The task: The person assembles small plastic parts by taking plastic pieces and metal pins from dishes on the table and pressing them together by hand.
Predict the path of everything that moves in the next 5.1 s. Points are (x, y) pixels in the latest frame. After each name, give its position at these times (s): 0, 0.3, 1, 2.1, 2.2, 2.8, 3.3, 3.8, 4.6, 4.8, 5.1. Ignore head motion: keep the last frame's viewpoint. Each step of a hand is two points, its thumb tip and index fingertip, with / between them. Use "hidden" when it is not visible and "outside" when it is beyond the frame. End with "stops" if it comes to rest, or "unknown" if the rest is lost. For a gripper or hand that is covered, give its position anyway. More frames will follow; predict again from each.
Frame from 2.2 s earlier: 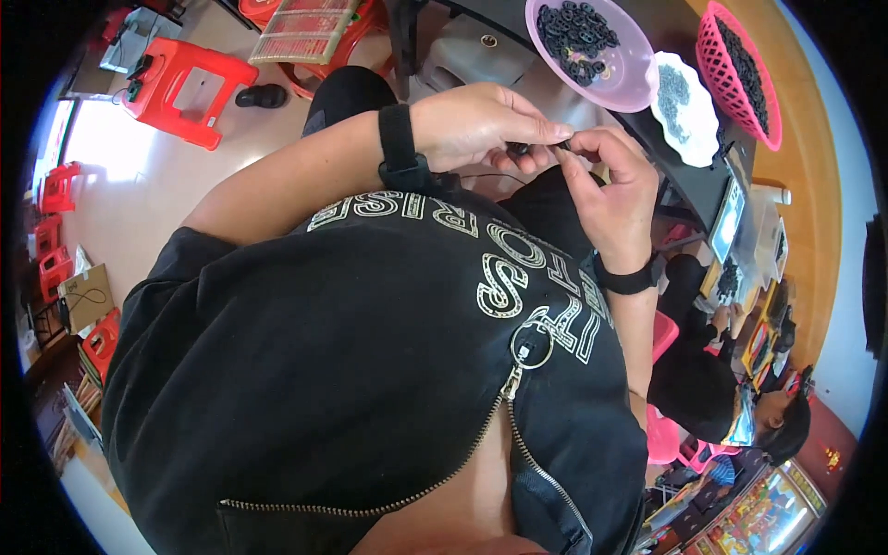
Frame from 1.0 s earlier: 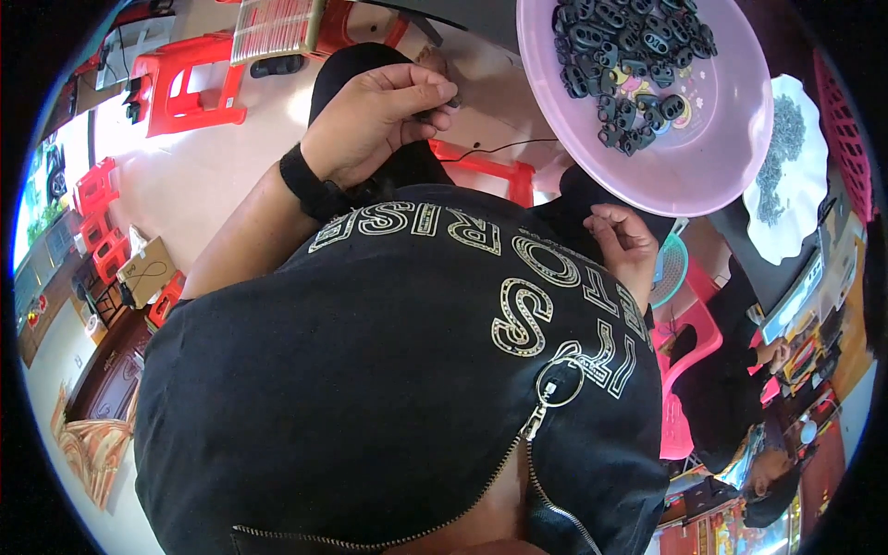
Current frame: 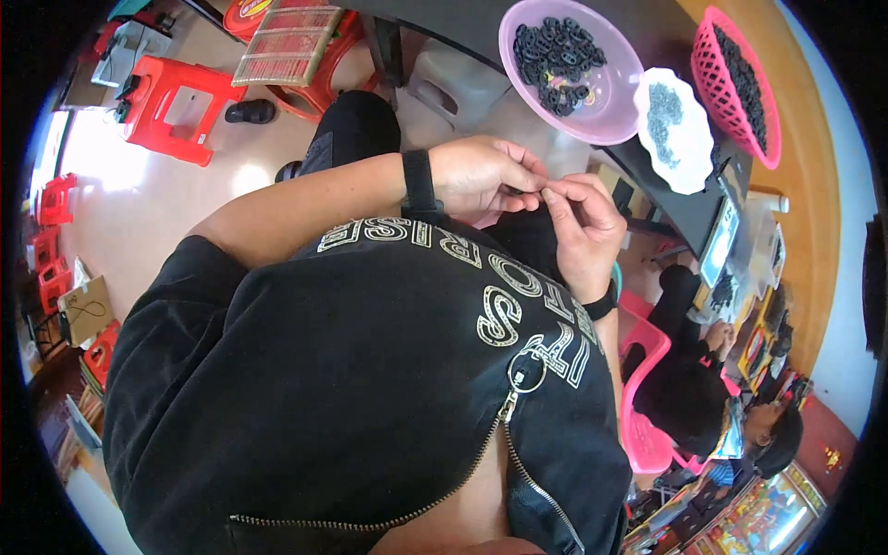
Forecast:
black plastic cord-lock shell: hidden (518, 207) hidden hidden hidden (518, 180) (562, 191) (587, 201) (570, 201) (564, 199) (565, 183)
small black plastic plunger: hidden hidden (550, 200) (543, 203) (550, 199) (558, 165) (554, 166) (555, 191) (553, 205) (554, 205) (554, 189)
left hand: (538, 180)/(542, 180) (544, 196)/(553, 203) (541, 198)/(541, 207) (540, 202)/(534, 210) (541, 195)/(538, 203) (552, 161)/(558, 163) (542, 162)/(550, 164) (549, 183)/(551, 192) (548, 202)/(545, 206) (551, 200)/(547, 206) (548, 185)/(550, 192)
right hand: (547, 194)/(551, 187) (552, 193)/(556, 187) (572, 198)/(568, 187) (556, 195)/(551, 209) (574, 190)/(563, 196) (525, 188)/(536, 178) (556, 196)/(565, 193) (583, 202)/(586, 187) (577, 206)/(576, 188) (571, 202)/(571, 185) (562, 199)/(572, 175)

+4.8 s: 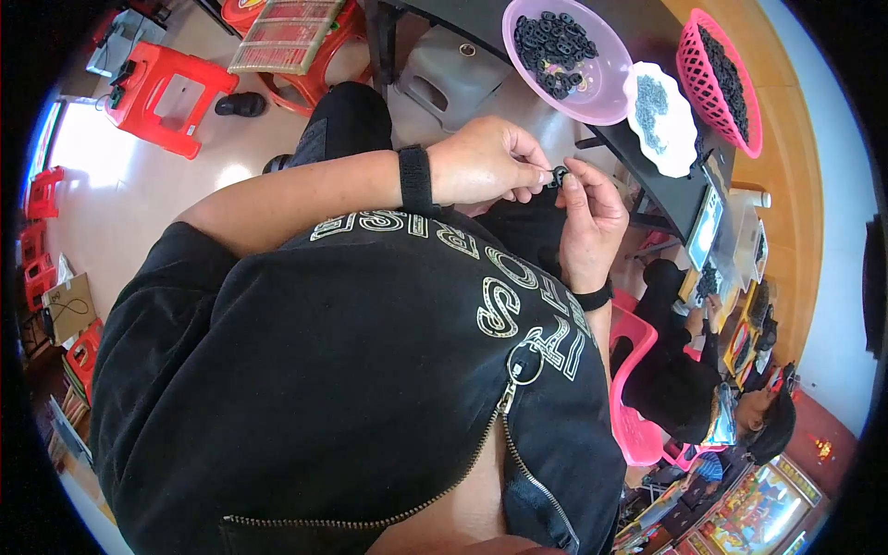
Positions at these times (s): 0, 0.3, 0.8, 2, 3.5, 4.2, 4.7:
small black plastic plunger: (551, 180) (551, 166) (554, 161) (546, 169) (544, 172) hidden hidden
left hand: (549, 175)/(543, 182) (545, 161)/(546, 169) (547, 156)/(548, 164) (543, 155)/(542, 166) (544, 156)/(542, 172) (503, 129)/(524, 127) (501, 127)/(520, 132)
right hand: (566, 178)/(567, 162) (558, 175)/(567, 153) (557, 172)/(570, 147) (538, 174)/(558, 150) (540, 174)/(552, 161) (695, 141)/(705, 130) (704, 183)/(703, 176)

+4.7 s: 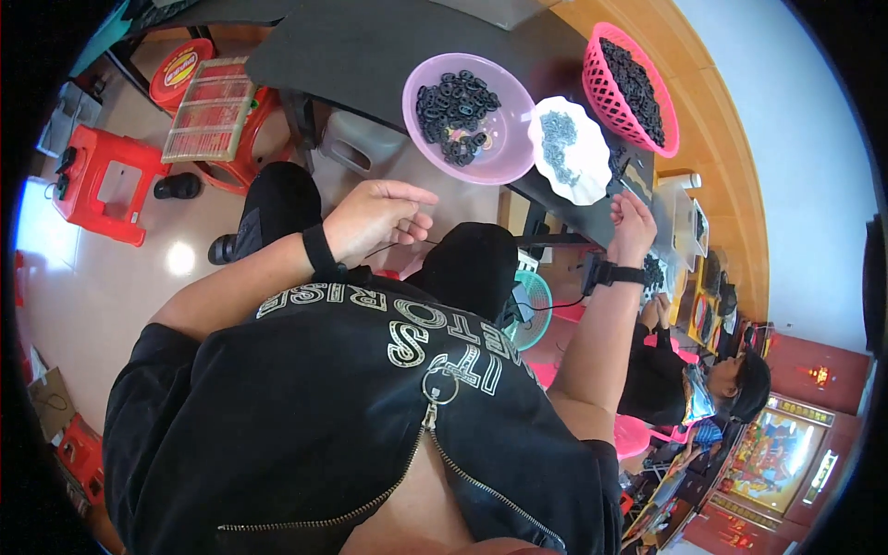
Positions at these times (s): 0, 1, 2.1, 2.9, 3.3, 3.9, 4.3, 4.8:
black plastic cord-lock shell: hidden hidden (476, 138) (431, 209) (437, 210) (422, 191) (407, 195) (396, 200)
left hand: (415, 204)/(434, 202) (422, 192)/(431, 197) (410, 211)/(428, 210) (428, 195)/(434, 204) (433, 200)/(440, 205) (416, 182)/(428, 180) (402, 186)/(420, 178) (400, 187)/(419, 183)
right hand: (624, 196)/(623, 188) (623, 159)/(626, 162) (488, 142)/(490, 134) (567, 160)/(565, 155) (588, 167)/(587, 170) (535, 144)/(531, 137) (490, 144)/(485, 139) (483, 143)/(479, 136)

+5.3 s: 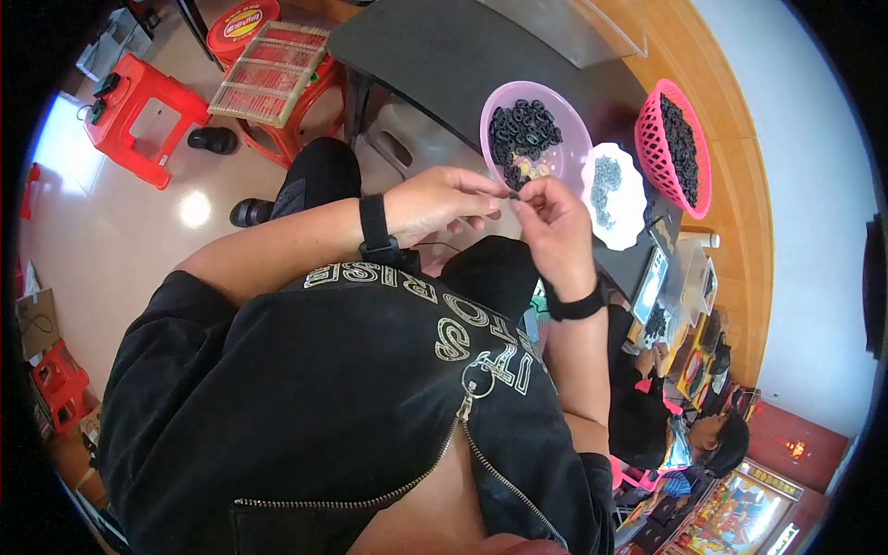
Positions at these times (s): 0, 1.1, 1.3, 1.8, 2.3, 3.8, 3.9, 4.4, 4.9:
black plastic cord-lock shell: hidden hidden hidden hidden hidden (467, 237) (472, 233) (482, 248) (529, 246)
small black plastic plunger: (513, 196) (505, 258) (498, 261) (496, 273) (491, 272) (502, 229) (506, 225) (514, 234) (508, 242)
tiny metal spring: hidden (515, 262) (508, 264) (501, 273) hidden hidden hidden hidden hidden
left hand: (495, 200)/(502, 199) (498, 257)/(502, 257) (495, 262)/(501, 259) (486, 275)/(481, 276) (485, 279)/(481, 279) (497, 229)/(502, 227) (500, 219)/(504, 218) (507, 225)/(514, 226) (502, 236)/(506, 235)
right hand: (516, 202)/(523, 198) (523, 263)/(526, 251) (518, 267)/(521, 255) (508, 272)/(506, 268) (501, 275)/(499, 277) (521, 248)/(514, 243) (499, 251)/(498, 239) (479, 252)/(491, 246) (542, 251)/(537, 243)

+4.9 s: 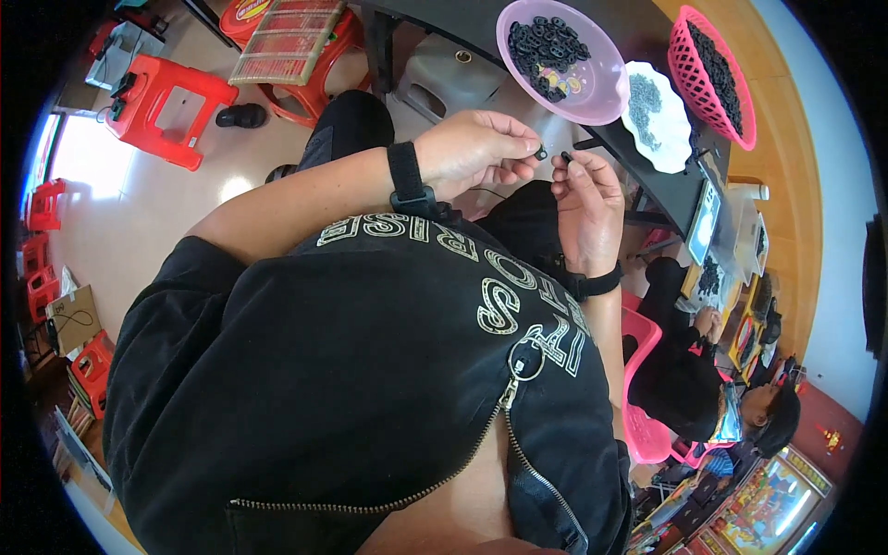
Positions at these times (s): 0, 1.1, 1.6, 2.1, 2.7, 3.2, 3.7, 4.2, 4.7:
black plastic cord-lock shell: (566, 158) (554, 153) (555, 154) (551, 151) (547, 151) (545, 154) stops
right hand: (580, 162)/(575, 154) (554, 159)/(564, 151) (556, 160)/(565, 150) (556, 159)/(562, 147) (550, 160)/(557, 148) (552, 160)/(556, 148) (549, 162)/(554, 148) (527, 168)/(547, 144) (525, 170)/(542, 148)

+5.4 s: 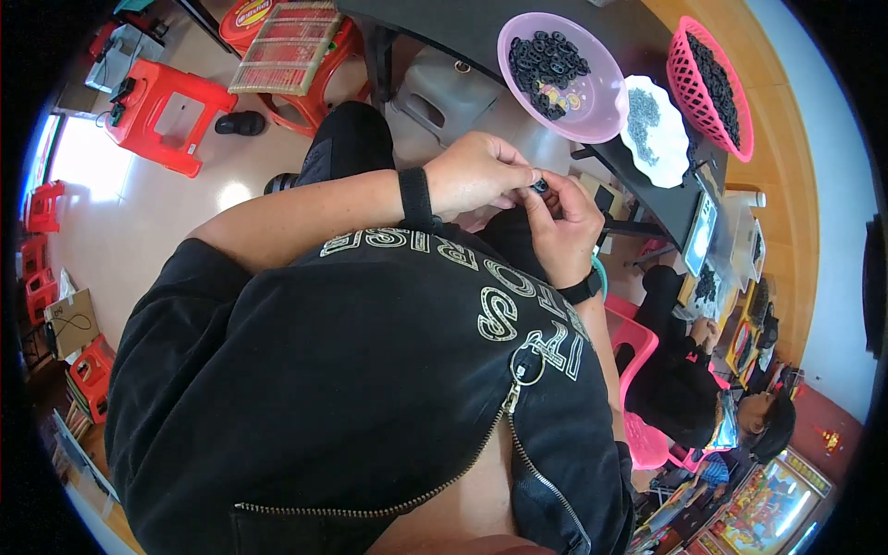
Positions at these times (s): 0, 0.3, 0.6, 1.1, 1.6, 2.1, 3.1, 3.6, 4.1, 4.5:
black plastic cord-lock shell: (540, 185) (540, 188) (538, 188) (538, 176) (542, 174) (534, 156) (538, 166) (541, 170) (540, 171) hidden
left hand: (538, 171)/(533, 185) (535, 173)/(532, 187) (535, 174)/(530, 188) (531, 167)/(531, 175) (534, 170)/(534, 176) (532, 157)/(532, 163) (532, 164)/(534, 169) (533, 165)/(533, 172) (535, 168)/(532, 180) (535, 170)/(528, 187)
right hand: (526, 189)/(539, 175) (526, 190)/(538, 178) (523, 195)/(537, 174) (536, 188)/(533, 186) (547, 188)/(544, 191) (541, 190)/(536, 191) (546, 188)/(538, 188) (550, 184)/(545, 187) (542, 187)/(536, 189) (535, 197)/(542, 182)

